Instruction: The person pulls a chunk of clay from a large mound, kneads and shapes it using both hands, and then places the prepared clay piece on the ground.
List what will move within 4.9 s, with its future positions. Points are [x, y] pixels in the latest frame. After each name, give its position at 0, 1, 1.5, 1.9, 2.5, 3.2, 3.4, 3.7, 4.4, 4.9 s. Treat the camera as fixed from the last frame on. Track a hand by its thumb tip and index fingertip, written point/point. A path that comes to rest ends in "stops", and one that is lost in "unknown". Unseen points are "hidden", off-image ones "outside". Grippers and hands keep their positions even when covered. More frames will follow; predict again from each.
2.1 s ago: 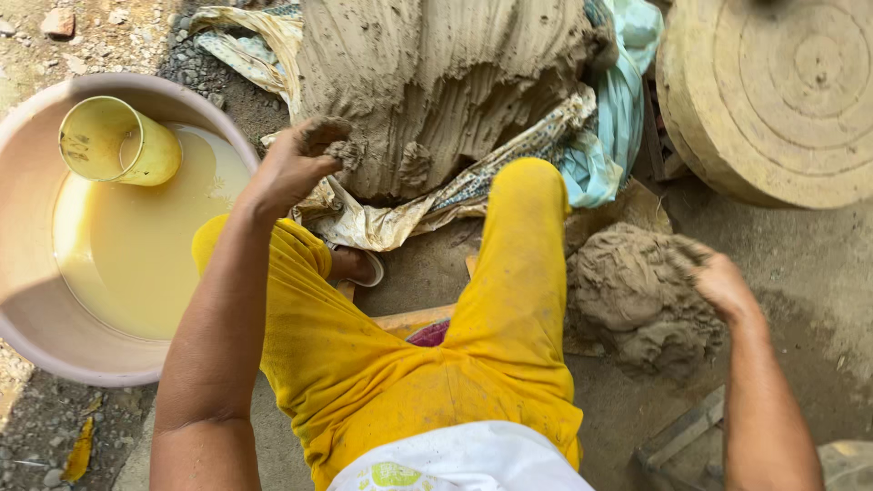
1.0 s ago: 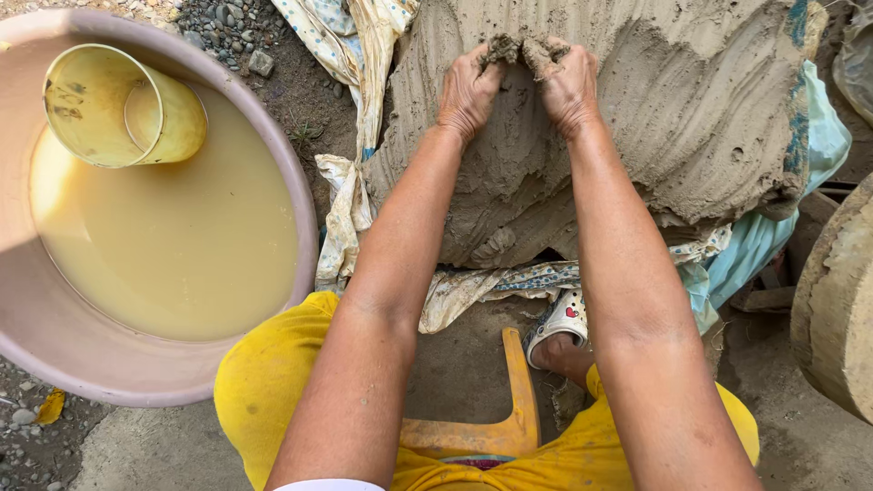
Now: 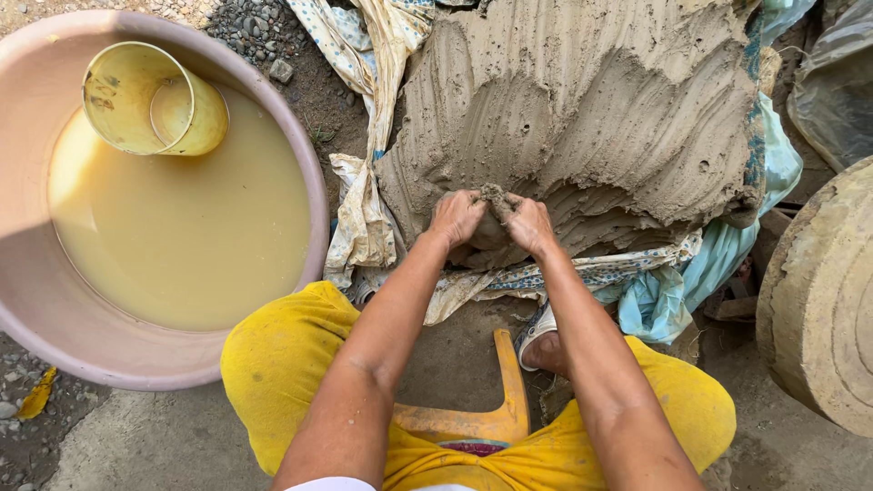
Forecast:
lump of wet clay: [491, 218] [425, 184] [430, 168] [433, 175] [469, 182] [426, 193] [388, 186] [400, 180] [435, 196] [454, 198]
left hand: [484, 201]/[477, 194] [364, 166]/[441, 135] [383, 166]/[429, 141] [376, 167]/[437, 137] [437, 175]/[472, 157] [358, 189]/[427, 159] [320, 194]/[377, 151] [331, 186]/[389, 149] [360, 192]/[429, 166] [406, 201]/[458, 176]
right hand: [494, 203]/[500, 192] [555, 228]/[581, 201] [489, 240]/[512, 217] [566, 231]/[561, 206] [668, 308]/[661, 263] [630, 249]/[624, 204] [542, 182]/[579, 137] [560, 84]/[602, 46] [516, 187]/[515, 178] outside

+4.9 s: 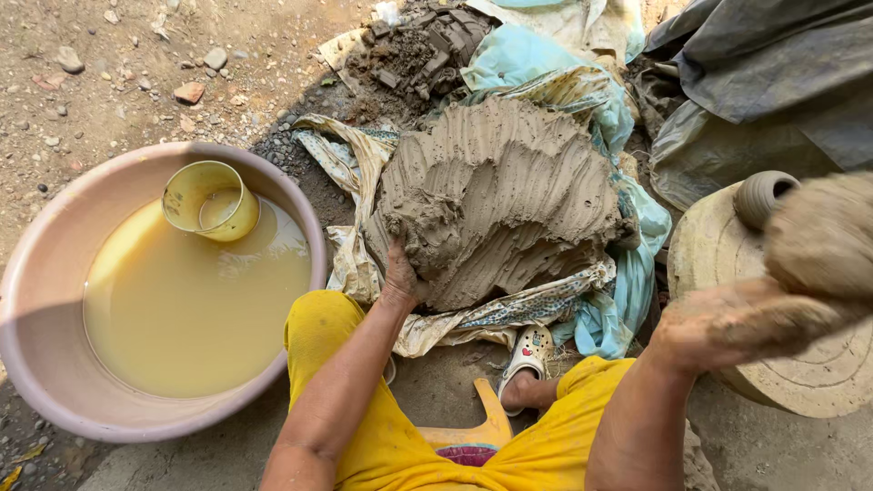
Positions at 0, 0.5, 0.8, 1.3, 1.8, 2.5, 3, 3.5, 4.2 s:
lump of wet clay: [426, 232] [504, 334] [509, 356] [485, 366] [509, 342] [482, 358] [504, 348] [489, 351] [508, 345]
left hand: [394, 231]/[426, 222] [458, 310]/[488, 286] [495, 396]/[485, 307] [474, 362]/[470, 335] [447, 392]/[430, 310] [461, 328]/[459, 309] [447, 387]/[449, 310] [484, 359]/[489, 332] [439, 358]/[452, 293]
right hand: [696, 267]/[686, 246] [521, 398]/[538, 314] [500, 397]/[530, 339] [511, 431]/[531, 333] [531, 364]/[550, 338] [538, 433]/[554, 322] [542, 344]/[556, 313] [495, 363]/[535, 298] [546, 352]/[554, 325]

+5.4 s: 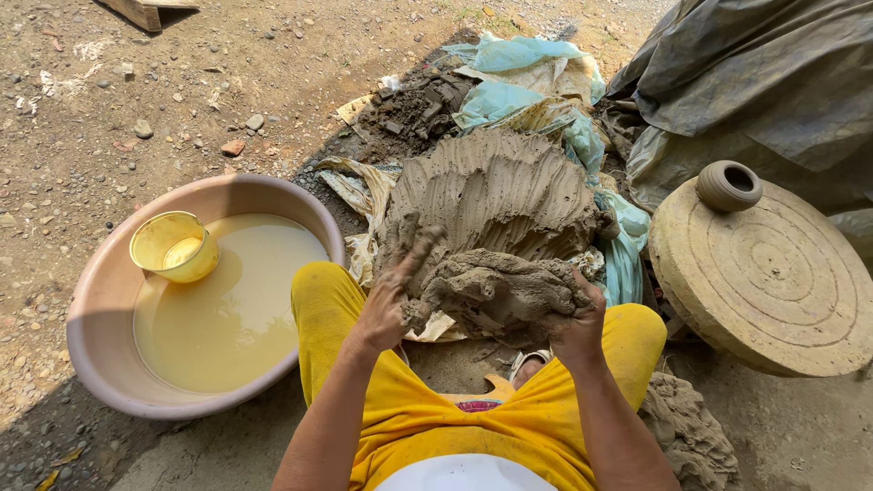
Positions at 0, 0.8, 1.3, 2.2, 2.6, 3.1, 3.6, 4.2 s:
lump of wet clay: [499, 291] [469, 289] [512, 304] [484, 298] [506, 287] [512, 274] [502, 275] [499, 280]
left hand: [424, 298]/[427, 240] [427, 276]/[429, 260] [456, 332]/[437, 237] [455, 284]/[462, 269] [440, 284]/[461, 253] [478, 280]/[476, 258] [479, 307]/[447, 243] [480, 297]/[443, 263]
right hand: [533, 307]/[553, 272] [550, 341]/[584, 240] [528, 305]/[537, 271] [479, 336]/[517, 284] [532, 292]/[549, 272] [526, 292]/[554, 265] [515, 294]/[532, 270] [519, 296]/[548, 266]

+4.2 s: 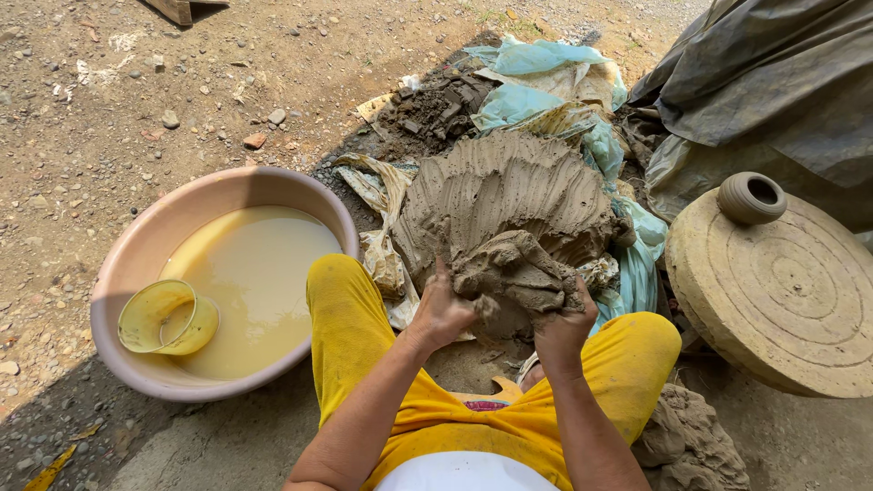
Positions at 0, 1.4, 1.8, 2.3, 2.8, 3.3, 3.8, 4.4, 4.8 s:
lump of wet clay: [513, 280] [504, 292] [499, 297] [496, 314] [495, 304] [498, 324] [480, 322] [502, 308] [503, 272]
left hand: [492, 295]/[456, 260] [493, 305]/[480, 253] [468, 339]/[451, 265] [486, 327]/[484, 293] [467, 303]/[462, 273] [467, 358]/[479, 295] [455, 304]/[451, 283] [464, 290]/[438, 229] [477, 279]/[476, 239]
right hand: [533, 296]/[563, 267] [522, 304]/[524, 285] [514, 311]/[521, 278] [492, 342]/[507, 264] [530, 314]/[535, 290] [509, 345]/[518, 301] [579, 355]/[557, 251] [522, 314]/[540, 289] [521, 284]/[562, 261]

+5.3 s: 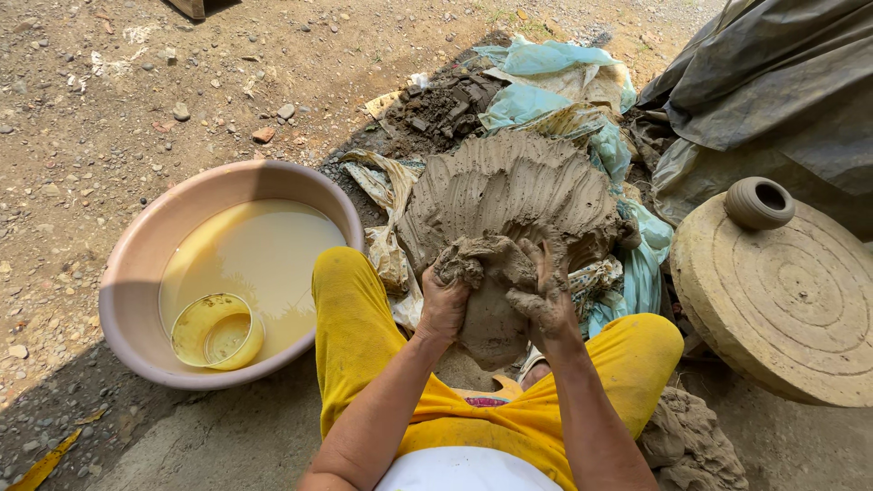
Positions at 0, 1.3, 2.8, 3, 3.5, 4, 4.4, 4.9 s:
lump of wet clay: [491, 289] [487, 284] [521, 283] [507, 286] [503, 290] [500, 292] stops
left hand: [474, 267]/[477, 255] [467, 272]/[464, 251] [468, 327]/[438, 238] [467, 333]/[441, 252] [468, 341]/[445, 242] [498, 321]/[488, 261] [477, 340]/[482, 268] [482, 302]/[468, 251]
right hand: [520, 302]/[543, 238] [497, 366]/[520, 290] [531, 304]/[539, 278] [527, 313]/[553, 270] [518, 310]/[523, 278] [513, 324]/[511, 282] [524, 331]/[532, 274] [513, 325]/[535, 267]

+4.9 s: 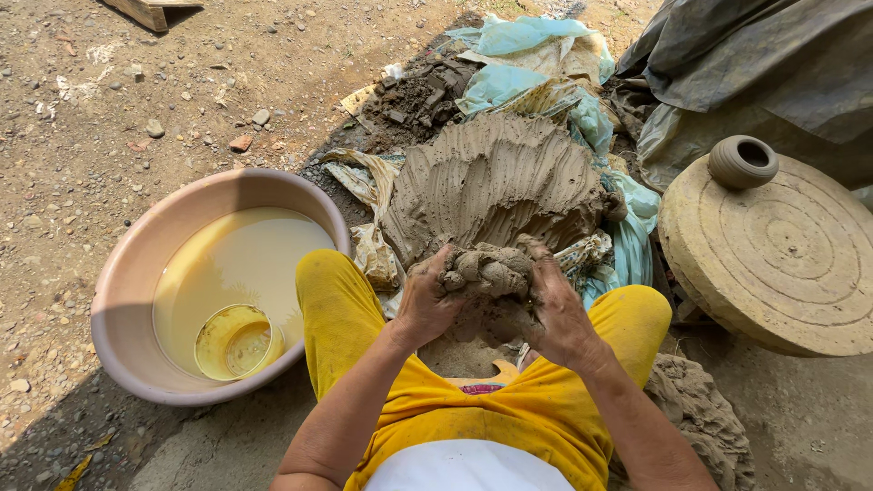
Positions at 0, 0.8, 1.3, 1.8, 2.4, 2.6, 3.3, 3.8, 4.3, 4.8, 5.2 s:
lump of wet clay: [488, 284] [497, 296] [499, 269] [468, 291] [481, 299] [483, 300] [482, 308] [472, 310] [459, 307] [484, 302] [478, 305]
left hand: [471, 289]/[452, 239] [464, 314]/[471, 250] [470, 271]/[468, 247] [431, 275]/[439, 278] [446, 272]/[450, 282] [448, 273]/[456, 282] [451, 275]/[480, 277] [435, 280]/[470, 264] [425, 277]/[453, 276] [451, 292]/[451, 281] [436, 286]/[442, 279]
right hand: [502, 310]/[520, 250] [490, 308]/[498, 282] [509, 291]/[544, 246] [522, 304]/[524, 284] [529, 297]/[526, 279] [535, 300]/[531, 282] [529, 311]/[519, 283] [522, 349]/[528, 318] [545, 334]/[543, 310] [506, 310]/[523, 282] [519, 340]/[519, 307]

